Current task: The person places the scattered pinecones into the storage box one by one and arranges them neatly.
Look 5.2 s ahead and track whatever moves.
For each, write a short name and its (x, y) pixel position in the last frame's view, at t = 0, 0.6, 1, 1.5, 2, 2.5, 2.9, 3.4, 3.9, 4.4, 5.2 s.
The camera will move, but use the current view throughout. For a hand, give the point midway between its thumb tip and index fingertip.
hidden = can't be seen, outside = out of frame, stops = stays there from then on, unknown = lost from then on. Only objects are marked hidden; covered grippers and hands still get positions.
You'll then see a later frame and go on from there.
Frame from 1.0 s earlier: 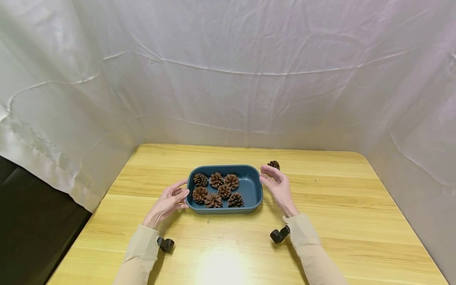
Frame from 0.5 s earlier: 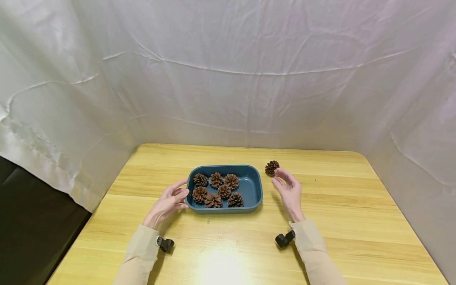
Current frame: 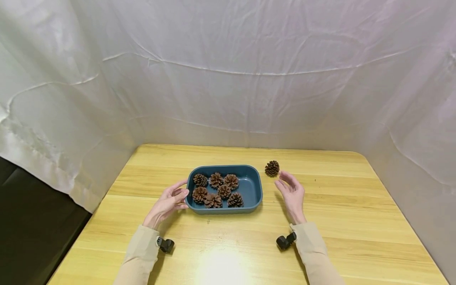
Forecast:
right hand: (280, 178) (280, 175) (280, 171) (281, 168) (278, 164) (278, 165) (278, 165) (278, 166) (279, 166) (279, 164) (277, 160)

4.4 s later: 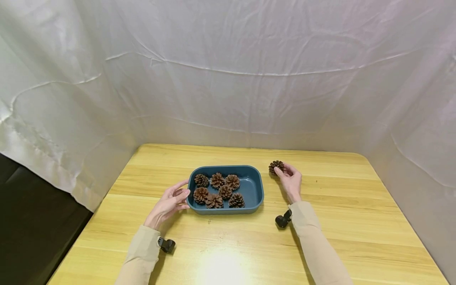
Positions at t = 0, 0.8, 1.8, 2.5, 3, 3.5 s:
brown pinecone: (276, 168) (274, 162) (268, 155) (260, 164) (253, 173) hidden
right hand: (281, 165) (278, 160) (274, 154) (266, 163) (259, 172) unknown

